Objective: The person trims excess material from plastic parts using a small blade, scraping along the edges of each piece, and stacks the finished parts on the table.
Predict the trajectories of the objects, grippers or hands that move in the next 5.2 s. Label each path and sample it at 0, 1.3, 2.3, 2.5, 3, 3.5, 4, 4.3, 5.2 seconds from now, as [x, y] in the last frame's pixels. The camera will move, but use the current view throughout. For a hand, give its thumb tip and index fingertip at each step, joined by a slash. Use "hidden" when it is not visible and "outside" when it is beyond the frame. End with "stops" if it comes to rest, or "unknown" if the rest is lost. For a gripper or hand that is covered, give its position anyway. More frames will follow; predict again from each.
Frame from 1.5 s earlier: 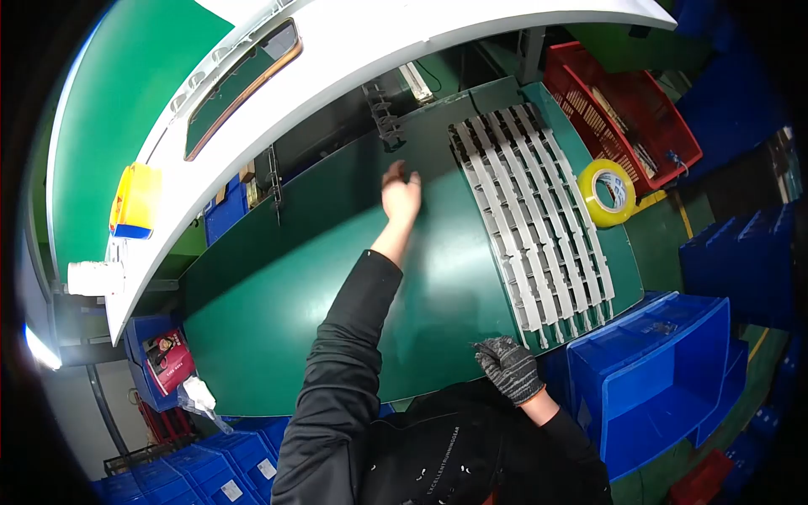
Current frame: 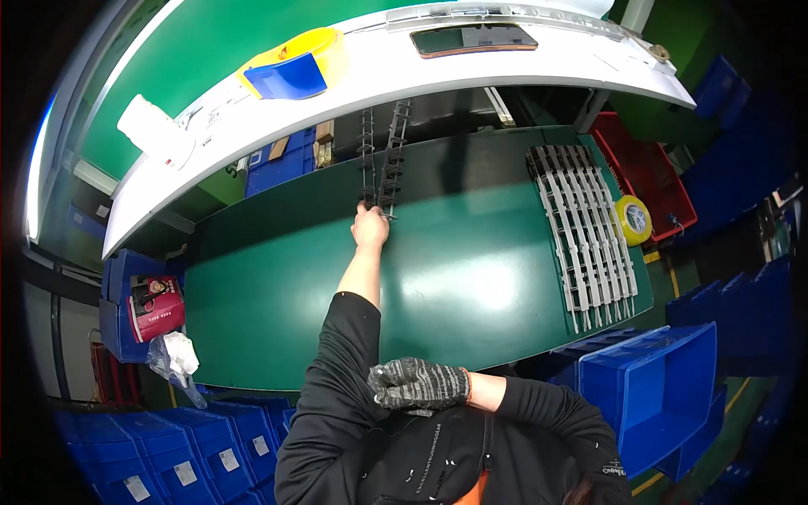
grey plastic finned strip: [367, 154] [408, 347] [413, 370] [413, 370] [399, 367] [399, 369] [423, 357] [431, 358] [396, 346]
grey plastic finned strip: [395, 154] [427, 256] stops
small trimming blade: hidden [477, 270] [460, 322] [452, 337] [435, 350] [465, 333] hidden hidden [456, 328]
left hand: [384, 218]/[381, 212] [399, 385]/[403, 373] [420, 367]/[427, 353] [417, 366]/[428, 352] [411, 359]/[422, 358] [413, 360]/[425, 359] [408, 365]/[423, 356] [410, 372]/[430, 361] [416, 363]/[415, 361]
right hand: [379, 394]/[379, 396] [455, 293]/[450, 291] [469, 336]/[468, 335] [465, 347]/[462, 347] [448, 358]/[452, 350] [467, 339]/[464, 338] [523, 275]/[496, 285] [474, 326]/[469, 322] [471, 328]/[467, 329]

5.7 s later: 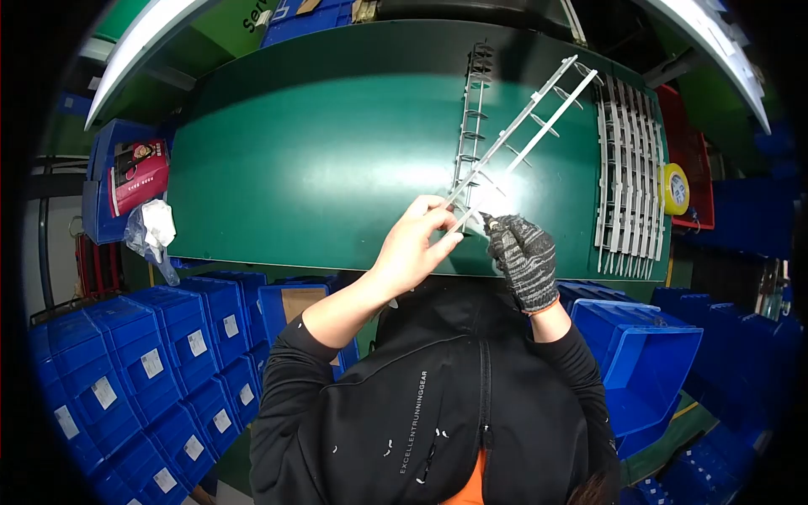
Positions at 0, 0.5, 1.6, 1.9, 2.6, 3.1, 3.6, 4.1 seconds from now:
grey plastic finned strip: [480, 183] [537, 181] [498, 139] [515, 163] [448, 124] [416, 131] [431, 141] [431, 141]
grey plastic finned strip: [471, 133] [471, 133] [471, 133] [471, 133] [471, 133] [471, 128] [457, 141] [288, 194]
small trimming blade: [486, 218] hidden hidden [526, 168] [447, 192] [462, 168] hidden hidden
left hand: [456, 239]/[451, 231] [433, 221]/[441, 205] [439, 196]/[437, 205] [439, 204]/[446, 215] [400, 168]/[425, 175] [380, 177]/[403, 181] [366, 145]/[367, 137] [165, 71]/[195, 56]
right hand: [490, 234]/[490, 231] [552, 183]/[543, 178] [511, 205]/[491, 227] [501, 181]/[495, 185] [458, 201]/[459, 202] [458, 182]/[473, 174] [479, 226]/[481, 210] [498, 226]/[494, 211]

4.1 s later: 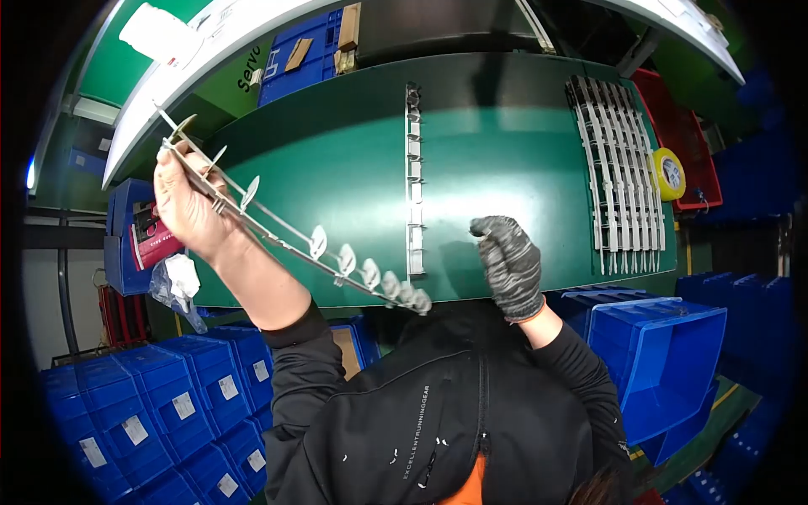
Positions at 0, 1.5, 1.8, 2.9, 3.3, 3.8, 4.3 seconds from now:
grey plastic finned strip: [290, 242] [404, 281] [403, 282] [236, 254] [372, 216] [451, 233] [399, 236]
small trimming blade: hidden [441, 251] [440, 251] [508, 208] [533, 182] [542, 143] [445, 208]
left hand: [175, 152]/[197, 139] [429, 230]/[438, 234] [427, 232]/[436, 235] [113, 242]/[137, 246] [214, 248]/[244, 270] [357, 236]/[375, 236] [403, 195]/[426, 215]
right hand: [476, 247]/[471, 233] [445, 267]/[441, 253] [442, 267]/[438, 253] [476, 225]/[478, 220] [505, 184]/[499, 189] [509, 159]/[503, 159] [449, 220]/[452, 211]

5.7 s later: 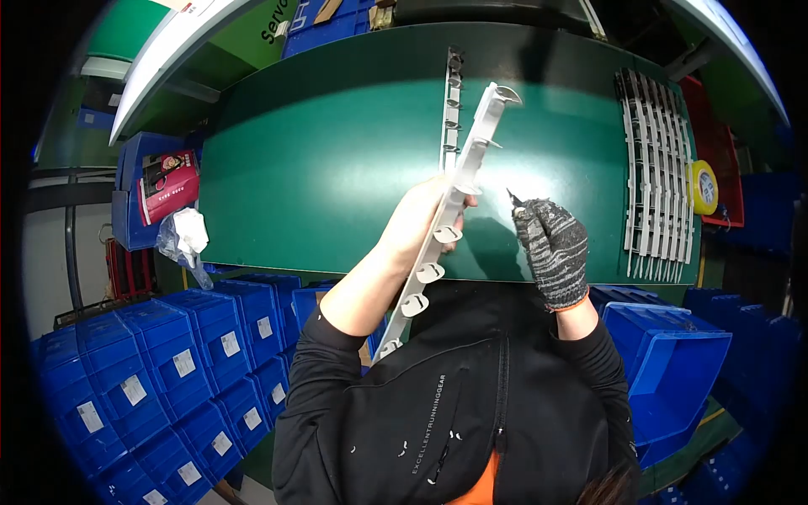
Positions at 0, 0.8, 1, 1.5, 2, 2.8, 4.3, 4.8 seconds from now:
grey plastic finned strip: [444, 225] [457, 235] [464, 227] [468, 226] [464, 223] [484, 226] [520, 146] [519, 143]
small trimming blade: [514, 198] [536, 186] [541, 183] [507, 184] [501, 193] [544, 172] [485, 237] [496, 206]
left hand: [452, 178]/[466, 200] [475, 198]/[460, 216] [471, 198]/[472, 209] [478, 198]/[474, 219] [476, 192]/[471, 214] [488, 203]/[484, 193] [447, 203]/[447, 233] [467, 209]/[475, 220]
right hand: [520, 216]/[521, 218] [529, 222]/[515, 238] [542, 203]/[529, 210] [511, 203]/[510, 193] [509, 212]/[512, 204] [528, 190]/[520, 196] [504, 246]/[501, 240] [511, 224]/[510, 220]

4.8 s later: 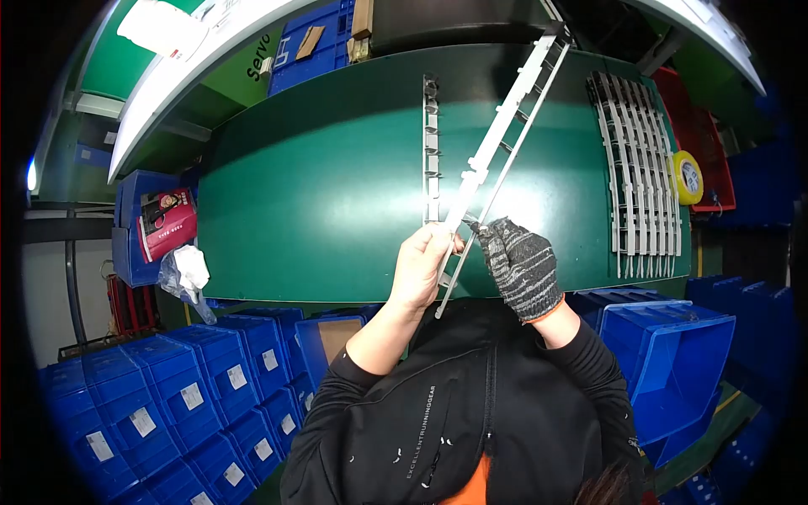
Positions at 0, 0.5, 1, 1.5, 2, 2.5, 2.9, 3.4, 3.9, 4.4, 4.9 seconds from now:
grey plastic finned strip: [432, 167] [432, 167] [432, 167] [432, 167] [432, 167] [397, 163] [410, 174] [494, 201] [500, 205] [486, 187] [500, 189]
grey plastic finned strip: [490, 164] [490, 170] [506, 188] [657, 228] [567, 168] [526, 178] [530, 180] [516, 202] [522, 206] [491, 185] [507, 187]
small trimming blade: [473, 226] [512, 216] [538, 210] [537, 214] [537, 218] [536, 222] [546, 222] [543, 233] [550, 243] hidden hidden
left hand: [446, 233]/[456, 241] [465, 232]/[457, 238] [507, 258]/[502, 234] [580, 228]/[585, 195] [510, 227]/[512, 209] [401, 225]/[398, 206] [405, 222]/[403, 198] [492, 233]/[500, 225] [496, 240]/[506, 235] [507, 244]/[506, 232] [511, 188]/[501, 182]
right hand: [488, 242]/[489, 238] [504, 249]/[490, 276] [524, 231]/[532, 218] [649, 283]/[657, 268] [588, 247]/[593, 230] [545, 226]/[551, 215] [545, 232]/[550, 222] [532, 246]/[527, 238] [539, 257]/[532, 251] [534, 251]/[546, 232] [524, 250]/[535, 228]

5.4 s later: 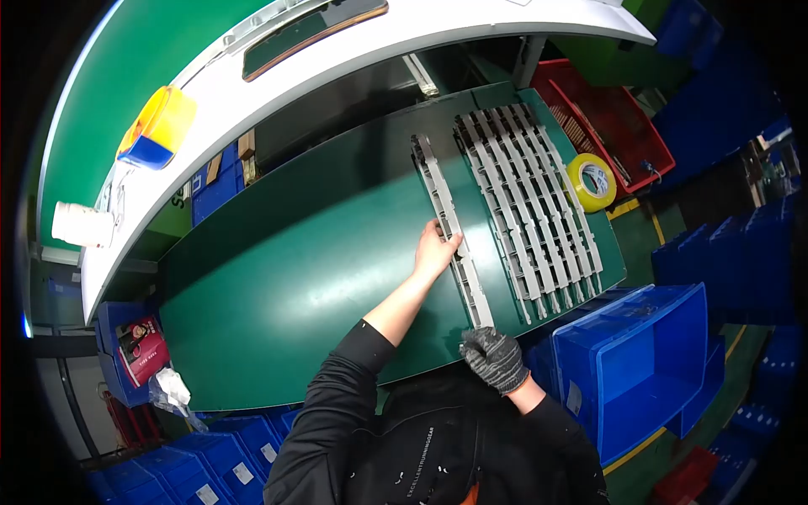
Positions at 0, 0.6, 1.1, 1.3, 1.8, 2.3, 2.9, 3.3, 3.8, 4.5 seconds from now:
grey plastic finned strip: [451, 234] [469, 230] stops
grey plastic finned strip: [458, 229] [479, 227] stops
grey plastic finned strip: hidden hidden [294, 80] [294, 79] [298, 76] [359, 49] [344, 249] [339, 281] [315, 318] [322, 383]
grey plastic finned strip: hidden hidden [357, 35] [357, 35] [357, 35] [359, 48] [371, 241] [365, 273] stops
small trimming blade: hidden hidden hidden hidden hidden hidden hidden [422, 353] [377, 317] [370, 296]
left hand: [458, 237]/[437, 221] [394, 192]/[385, 188] [293, 128]/[281, 125] [288, 102]/[275, 95] [294, 91]/[288, 81] [362, 73]/[358, 72] [373, 344]/[376, 334] [350, 297]/[327, 284] [318, 325]/[313, 326] [329, 424]/[323, 410]
right hand: [466, 347]/[468, 336] [487, 334]/[484, 333] [486, 351]/[486, 345] [487, 366]/[486, 360] [484, 348]/[485, 344] [487, 343]/[486, 338] [475, 337]/[481, 331] [431, 363]/[436, 351] [385, 328]/[385, 328] [356, 312]/[359, 315]

